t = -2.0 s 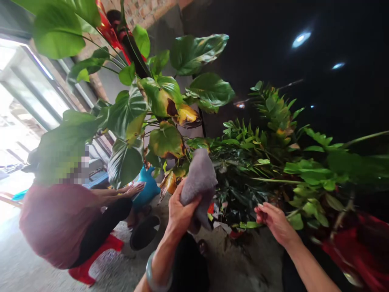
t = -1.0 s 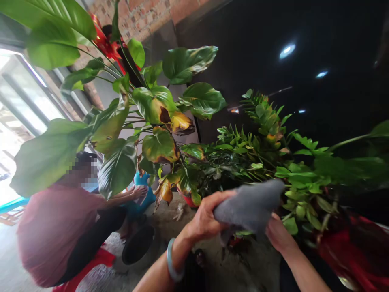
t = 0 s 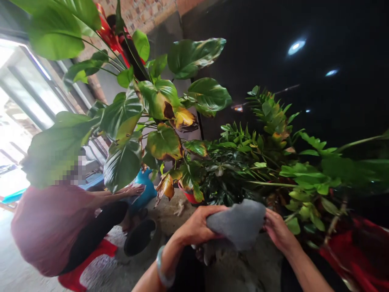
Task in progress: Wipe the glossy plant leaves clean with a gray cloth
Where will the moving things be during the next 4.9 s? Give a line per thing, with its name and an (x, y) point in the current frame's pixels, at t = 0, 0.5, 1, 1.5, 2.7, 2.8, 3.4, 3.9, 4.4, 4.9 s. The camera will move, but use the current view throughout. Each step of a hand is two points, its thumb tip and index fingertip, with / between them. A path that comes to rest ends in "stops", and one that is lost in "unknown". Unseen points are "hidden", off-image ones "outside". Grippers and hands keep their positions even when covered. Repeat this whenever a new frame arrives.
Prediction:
gray cloth: (239, 225) (210, 215) (209, 201) (203, 190) (235, 195) (253, 215) (247, 206) (255, 223) (247, 220) (207, 200)
left hand: (226, 233)/(231, 210) (207, 228)/(208, 206) (208, 219)/(207, 199) (205, 209)/(201, 190) (232, 213)/(234, 193) (236, 225)/(243, 204) (235, 214)/(240, 193) (236, 229)/(247, 208) (233, 228)/(242, 207) (204, 217)/(205, 197)

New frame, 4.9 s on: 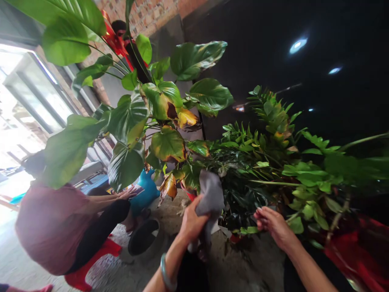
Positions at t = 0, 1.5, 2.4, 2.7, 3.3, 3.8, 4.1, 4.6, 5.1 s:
gray cloth: (210, 199) (220, 196) (255, 212) (241, 161) (245, 185) (197, 166) (217, 222) (214, 212) (220, 205)
left hand: (208, 216)/(208, 196) (217, 211)/(212, 189) (246, 225)/(252, 204) (240, 187)/(238, 167) (241, 208)/(245, 189) (202, 184)/(196, 168) (209, 236)/(210, 211) (208, 227)/(212, 207) (215, 223)/(215, 202)

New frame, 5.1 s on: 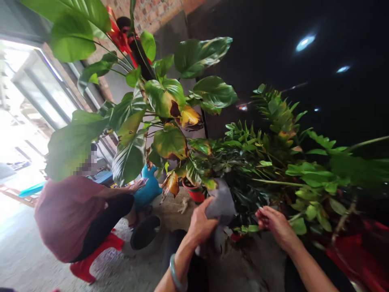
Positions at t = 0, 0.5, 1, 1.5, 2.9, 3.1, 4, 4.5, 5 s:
gray cloth: (221, 204) (204, 179) (230, 190) (263, 178) (245, 230) (220, 190) (225, 220) (227, 235) (245, 235)
left hand: (215, 221)/(216, 200) (204, 195)/(201, 179) (226, 209)/(222, 185) (254, 199)/(252, 174) (228, 241)/(239, 223) (209, 207)/(210, 187) unknown
right hand: (255, 208)/(259, 215) (257, 208)/(260, 215) (257, 208)/(261, 214) (260, 211)/(263, 212) (260, 212)/(263, 215) (259, 211)/(262, 215) (257, 212)/(261, 216) (247, 240)/(244, 231) (243, 261)/(246, 237)

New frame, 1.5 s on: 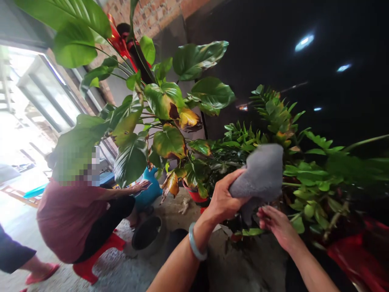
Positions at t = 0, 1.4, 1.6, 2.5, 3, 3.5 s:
gray cloth: (260, 178) (243, 230) (218, 190) (223, 219) (226, 234) (244, 234)
left hand: (251, 199)/(250, 174) (226, 240)/(238, 222) (207, 207)/(208, 188) unknown
right hand: (259, 210)/(262, 212) (258, 212)/(262, 215) (257, 211)/(261, 214) (256, 212)/(260, 216) (245, 239)/(242, 230) (240, 259)/(244, 237)

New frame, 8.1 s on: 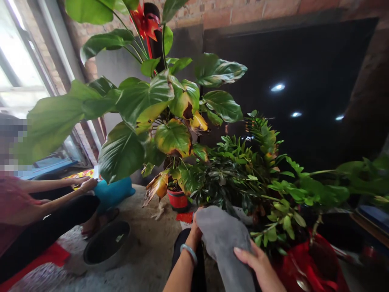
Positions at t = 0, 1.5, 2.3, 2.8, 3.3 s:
gray cloth: (226, 243) (257, 208) (217, 245) (211, 244) (214, 235)
left hand: (208, 213)/(211, 215) (209, 213)/(208, 210) (193, 204)/(196, 199) stops
right hand: (237, 242)/(233, 234) (258, 203)/(255, 200) (219, 234)/(218, 230) (211, 232)/(209, 230) (214, 220)/(214, 219)

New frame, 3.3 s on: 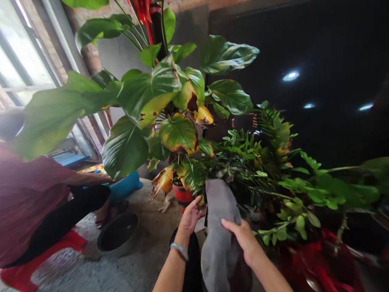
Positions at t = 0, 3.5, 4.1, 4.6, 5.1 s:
gray cloth: (220, 234) (206, 202) (222, 223) (233, 238) (227, 238)
right hand: (220, 218)/(220, 216) (209, 198)/(209, 198) (224, 234)/(222, 224) (239, 229)/(233, 229) (233, 238)/(228, 232)

